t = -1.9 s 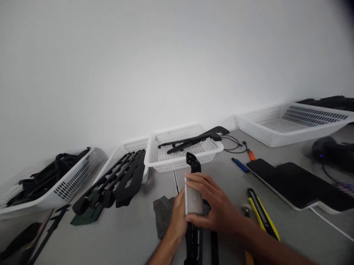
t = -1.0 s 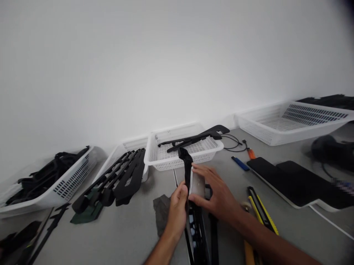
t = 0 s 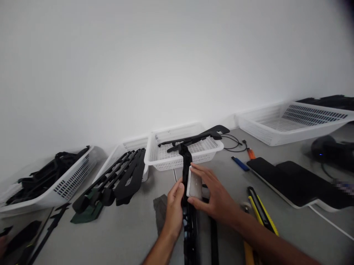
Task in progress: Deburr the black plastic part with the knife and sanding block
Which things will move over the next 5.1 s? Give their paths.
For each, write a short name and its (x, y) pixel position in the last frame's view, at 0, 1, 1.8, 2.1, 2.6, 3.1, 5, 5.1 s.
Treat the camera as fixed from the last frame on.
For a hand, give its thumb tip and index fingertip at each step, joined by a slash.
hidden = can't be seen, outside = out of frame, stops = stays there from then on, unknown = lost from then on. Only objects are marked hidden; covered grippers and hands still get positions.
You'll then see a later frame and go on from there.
long black plastic part: (188, 208) (198, 205) (194, 198) (198, 204) (196, 201) (194, 203) (187, 199) (188, 198)
gray-white sanding block: (195, 184) (202, 171) (201, 170) (197, 173) (201, 171) (198, 175) (194, 178) (195, 176)
left hand: (183, 182)/(184, 178) (202, 198)/(200, 180) (197, 194)/(193, 178) (200, 192)/(198, 177) (200, 195)/(197, 178) (197, 191)/(196, 179) (181, 185)/(184, 180) (182, 184)/(185, 180)
right hand: (190, 198)/(188, 171) (196, 179)/(200, 161) (200, 184)/(203, 172) (198, 185)/(200, 175) (206, 187)/(204, 176) (204, 187)/(202, 176) (197, 192)/(189, 172) (196, 188)/(191, 169)

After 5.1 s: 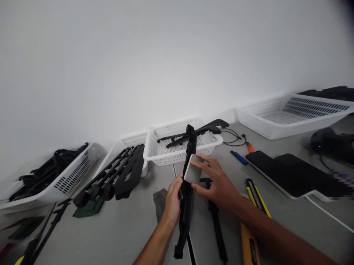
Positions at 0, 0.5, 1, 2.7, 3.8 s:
long black plastic part: (186, 191) (196, 185) (189, 186) hidden (186, 189)
gray-white sanding block: (193, 170) (193, 175) (190, 177) (193, 178) (199, 183)
left hand: (181, 178)/(184, 175) (203, 188)/(197, 168) (198, 186)/(185, 169) unknown
right hand: (195, 182)/(190, 163) (191, 182)/(192, 163) (190, 184)/(189, 169) (198, 185)/(188, 166) (195, 190)/(187, 179)

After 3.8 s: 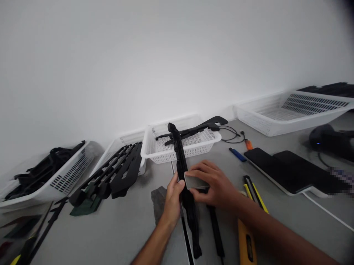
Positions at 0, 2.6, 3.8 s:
long black plastic part: (184, 187) hidden (179, 179)
gray-white sanding block: (197, 181) (195, 166) (196, 170)
right hand: (192, 188)/(185, 177) (203, 176)/(196, 168) (207, 177)/(200, 172)

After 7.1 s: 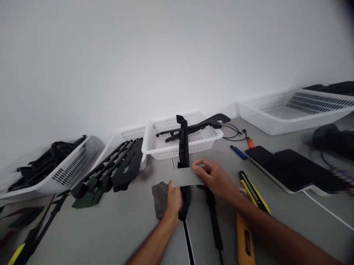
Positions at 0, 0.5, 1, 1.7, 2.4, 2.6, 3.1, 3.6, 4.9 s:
long black plastic part: hidden hidden hidden (190, 171) (195, 169) (193, 170) (182, 164) (179, 165) (178, 165)
gray-white sanding block: (188, 177) (186, 178) (188, 176) (203, 172) (198, 167) (193, 172) (191, 179) (190, 176) (190, 180)
right hand: (192, 166)/(193, 172) (190, 170)/(193, 177) (195, 163)/(196, 170) (203, 160)/(205, 165) (198, 159)/(204, 163) (196, 160)/(203, 164) (194, 165)/(198, 169) (193, 165)/(195, 170) (189, 175)/(201, 180)

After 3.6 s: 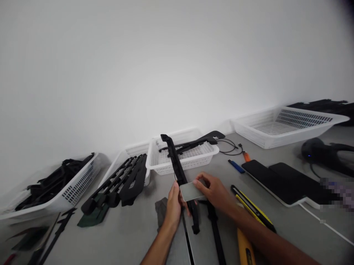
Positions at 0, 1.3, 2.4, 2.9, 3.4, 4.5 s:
long black plastic part: (181, 180) (181, 180) (183, 181) (181, 181) (181, 180) (185, 170)
left hand: (179, 182)/(187, 189) (178, 184)/(184, 189) (180, 185)/(185, 197) (180, 183)/(185, 196) (178, 181)/(185, 184) (188, 186)/(190, 188)
right hand: (194, 180)/(196, 185) (191, 190)/(203, 194) (191, 190)/(203, 193) (193, 187)/(205, 190) (192, 189)/(203, 193) (194, 178)/(203, 187)

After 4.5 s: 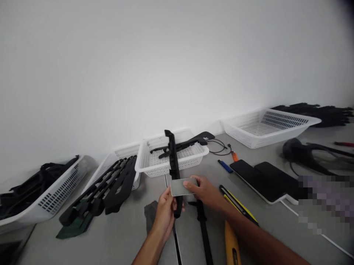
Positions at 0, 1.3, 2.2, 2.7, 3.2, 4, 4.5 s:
long black plastic part: (175, 172) (168, 171) (169, 171) (173, 174) (175, 177) (180, 182) (182, 184)
gray-white sanding block: (184, 187) (180, 194) (185, 187) (186, 183) (185, 186) (185, 183) (184, 186)
left hand: (177, 189)/(180, 190) (169, 186)/(176, 195) (171, 187)/(178, 198) (180, 190)/(180, 199) unknown
right hand: (183, 181)/(193, 189) (186, 201)/(179, 195) (191, 195)/(185, 190) (188, 190)/(183, 185) (190, 194)/(184, 189) (189, 190)/(179, 181) (188, 194)/(179, 178)

